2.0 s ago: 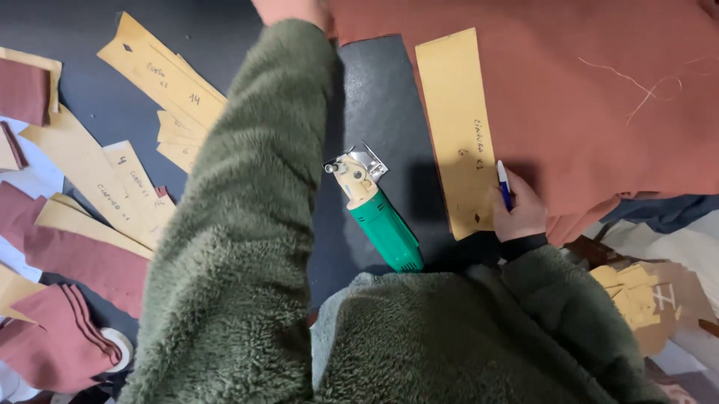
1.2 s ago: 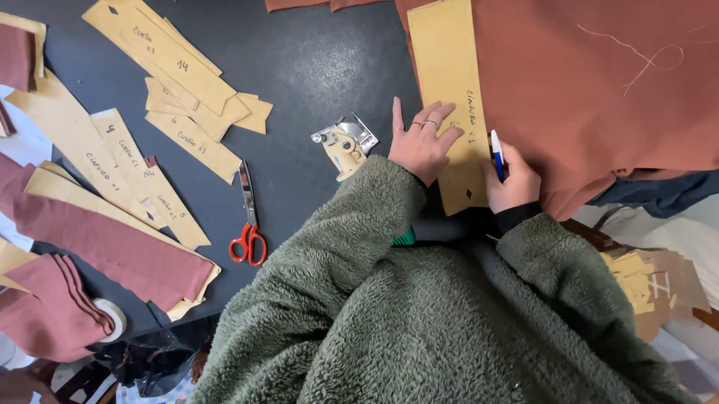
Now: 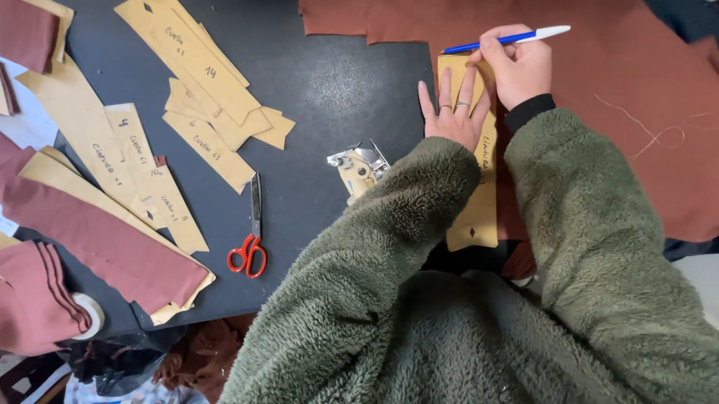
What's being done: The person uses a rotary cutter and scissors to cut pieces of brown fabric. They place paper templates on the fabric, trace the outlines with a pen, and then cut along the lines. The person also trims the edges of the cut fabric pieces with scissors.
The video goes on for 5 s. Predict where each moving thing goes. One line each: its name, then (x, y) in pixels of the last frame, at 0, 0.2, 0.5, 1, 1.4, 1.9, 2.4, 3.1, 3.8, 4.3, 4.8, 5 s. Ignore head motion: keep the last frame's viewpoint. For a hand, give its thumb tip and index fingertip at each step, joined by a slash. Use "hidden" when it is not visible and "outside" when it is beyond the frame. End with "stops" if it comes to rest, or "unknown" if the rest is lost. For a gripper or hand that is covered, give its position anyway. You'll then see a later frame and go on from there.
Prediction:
blue and white pen: (508, 39) (509, 37) (555, 45) (511, 94) (506, 225) (512, 233) (584, 212) (488, 224) (399, 235) stops
green electric rotary cutter: (362, 175) (362, 175) (362, 175) (362, 175) (362, 175) (362, 175) (362, 175) (403, 197) (428, 230) (545, 319) (528, 304) (529, 301)
long paper template marked Cintura 6: (472, 157) (471, 157) (469, 149) (466, 149) (471, 146) (459, 124) (455, 113) (145, 195) (161, 248) stops
large brown fabric: (607, 107) (607, 107) (607, 107) (607, 107) (607, 107) (607, 107) (607, 107) (607, 107) (607, 107) (560, 171) stops
left hand: (457, 125)/(485, 87) (470, 120)/(482, 84) (455, 117)/(484, 81) (456, 116)/(479, 78) (454, 123)/(479, 77) (474, 218)/(477, 163) (470, 190)/(483, 159) (160, 307)/(115, 298) (302, 284)/(307, 271) (459, 259)/(477, 247) stops
right hand: (485, 41)/(485, 40) (488, 38)/(489, 38) (528, 40)/(532, 40) (503, 90)/(507, 74) (497, 215)/(500, 201) (503, 225)/(507, 211) (566, 209)/(561, 219) (401, 216)/(417, 189) (426, 256)/(444, 210) (530, 333)/(536, 305) (505, 310)/(519, 293) (504, 306)/(521, 290)

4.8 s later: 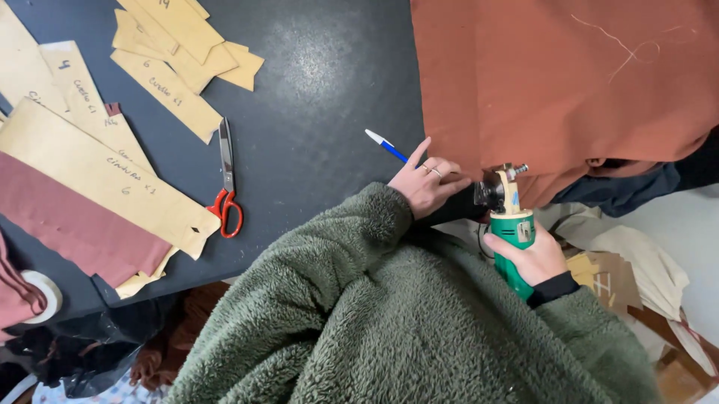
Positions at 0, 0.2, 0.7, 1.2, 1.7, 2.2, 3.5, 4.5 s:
green electric rotary cutter: (513, 232) (514, 228) (513, 216) (513, 197) (511, 174) (513, 145) (518, 73) (515, 5)
large brown fabric: (550, 79) (550, 81) (545, 82) (544, 80) (545, 75) (558, 64) (573, 32) outside
left hand: (446, 194)/(468, 180) (446, 195)/(467, 182) (445, 194)/(464, 185) (445, 193)/(462, 185) (444, 193)/(462, 185) (446, 193)/(464, 186) (444, 189)/(458, 183) (444, 175)/(464, 163)
right hand: (492, 239)/(503, 225) (491, 234)/(505, 222) (491, 219)/(503, 205) (491, 199)/(503, 188) (489, 176)/(500, 168) (491, 147)/(502, 142) (496, 77)/(507, 76) (491, 9)/(500, 11)

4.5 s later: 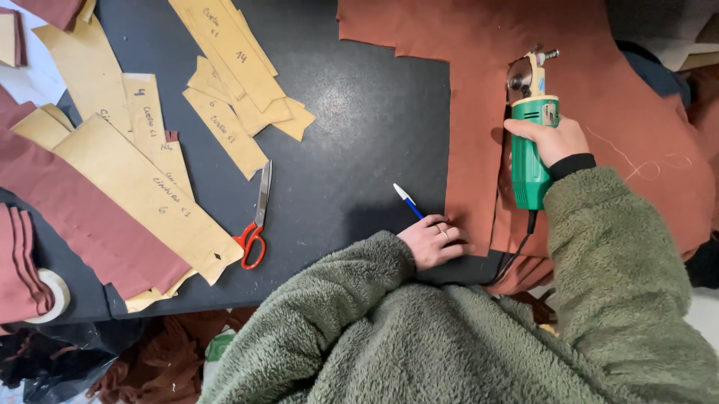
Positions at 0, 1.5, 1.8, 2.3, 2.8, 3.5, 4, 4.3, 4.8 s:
blue and white pen: (412, 206) (412, 206) (412, 206) (412, 206) (412, 206) (412, 206) (412, 206) (412, 206) (396, 212)
green electric rotary cutter: (534, 125) (573, 94) (562, 88) (510, 72) (534, 92) (465, 199) (447, 206) (443, 213) (424, 166)
large brown fabric: (590, 112) (557, 130) (556, 132) (460, 85) stops
cut strip of brown fabric: hidden (451, 156) (454, 160) (447, 160) (383, 171) (154, 238) (130, 237) stops
left hand: (448, 253)/(469, 246) (402, 250)/(409, 242) (404, 251)/(410, 242) (404, 249)/(409, 241) (316, 195)/(317, 182) (214, 312)/(216, 301) (257, 273)/(260, 266) (293, 267)/(292, 265) (249, 150)/(234, 138)
right hand: (513, 124)/(520, 125) (582, 129)/(573, 88) (572, 123)/(558, 78) (528, 107)/(512, 69) (509, 124)/(513, 101) (441, 217)/(475, 190) (436, 228)/(471, 199) (429, 229)/(448, 208) (404, 232)/(404, 213)

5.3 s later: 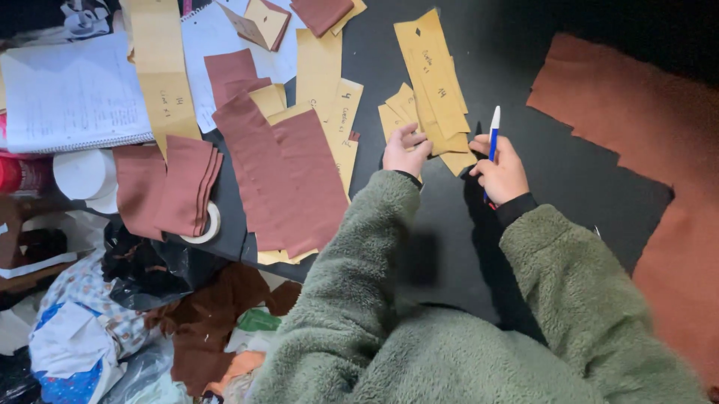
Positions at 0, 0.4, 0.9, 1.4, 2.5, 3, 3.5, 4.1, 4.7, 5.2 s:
blue and white pen: (492, 151) (486, 153) (483, 157) (471, 160) (543, 198) (540, 198) (546, 195) (544, 196) (546, 199) (558, 201)
stack of paper templates marked Cuello 14: (433, 76) (460, 67) (425, 66) (436, 66) stops
small folded paper template: (404, 104) (415, 101) (389, 97) (429, 136) (496, 209) (494, 209) (496, 210) (496, 211) (496, 212) (501, 193)
left hand: (430, 142)/(414, 125) (437, 126)/(421, 103) (370, 125)/(364, 112) (381, 177)/(376, 165) (484, 200)/(482, 187) (483, 200)/(479, 185) (485, 202)/(480, 187) (485, 203)/(481, 189) (487, 204)/(484, 186) (483, 212)/(478, 183)
right hand: (481, 163)/(479, 140) (473, 155)/(471, 141) (471, 160)/(467, 152) (444, 171)/(460, 132) (520, 212)/(520, 197) (522, 209)/(519, 202) (526, 204)/(522, 197) (525, 206)/(520, 198) (527, 206)/(522, 198) (526, 210)/(530, 199)

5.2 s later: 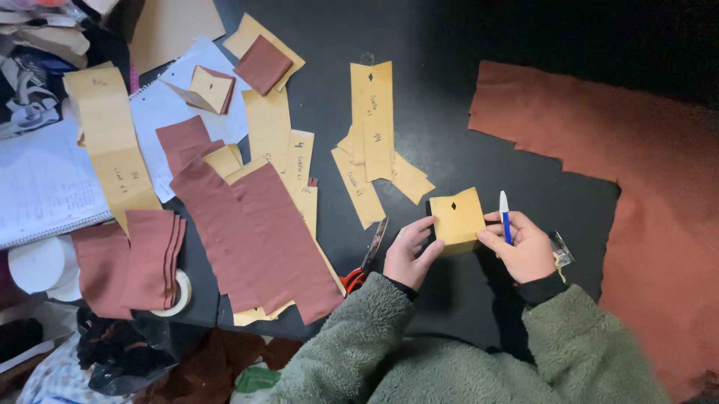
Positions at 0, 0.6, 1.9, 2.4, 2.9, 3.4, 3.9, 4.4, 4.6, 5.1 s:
blue and white pen: (507, 220) (501, 228) (484, 245) (487, 244) (584, 239) (638, 248) (600, 287) (527, 179) (532, 187) (544, 189)
large brown fabric: (663, 202) (663, 202) (663, 202) (663, 202) (663, 202) outside outside (685, 247) (683, 244) (671, 244)
small folded paper template: (457, 221) (472, 232) (474, 253) (471, 268) (504, 256) stops
left hand: (441, 245)/(431, 218) (442, 244)/(435, 216) (441, 245)/(441, 237) (439, 247)/(439, 243) (434, 222)/(435, 202) (518, 118)/(494, 96) (432, 184)/(411, 182) (500, 210)/(496, 203) (478, 190)/(484, 185) (497, 201)/(506, 164)
right hand: (482, 233)/(484, 222) (478, 242)/(482, 231) (472, 253)/(473, 246) (469, 256)/(472, 251) (562, 250)/(573, 234) (632, 260)/(648, 259) (598, 294)/(605, 285) (523, 181)/(509, 195) (514, 197)/(514, 196) (526, 199)/(528, 199)

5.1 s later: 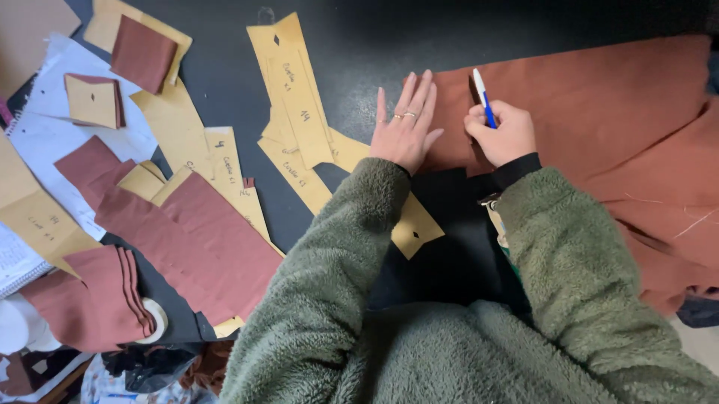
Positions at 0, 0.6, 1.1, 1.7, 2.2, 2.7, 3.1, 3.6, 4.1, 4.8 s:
blue and white pen: (485, 101) (478, 114) (427, 181) (444, 173) (449, 63) (439, 53) (492, 103) (483, 118) (449, 120) (498, 116)
large brown fabric: (612, 140) (587, 146) (562, 146) stops
small folded paper template: (416, 228) (416, 228) (369, 210) (363, 232) (392, 122) (393, 103) (389, 107) (397, 106) (393, 105) (402, 106)
left hand: (438, 131)/(433, 86) (460, 150)/(452, 81) (371, 213)/(336, 178) (374, 207)/(374, 197) (383, 125)/(395, 110) (400, 121)/(415, 97) (408, 117)/(419, 98) (414, 120)/(423, 111) (422, 114)/(424, 87) (429, 123)/(428, 86)
right hand: (469, 120)/(471, 119) (460, 132)/(475, 128) (418, 203)/(423, 186) (433, 176)/(425, 175) (432, 92)/(439, 81) (429, 80)/(435, 68) (471, 90)/(471, 91) (460, 102)/(468, 100) (443, 117)/(445, 101) (475, 120)/(476, 121)

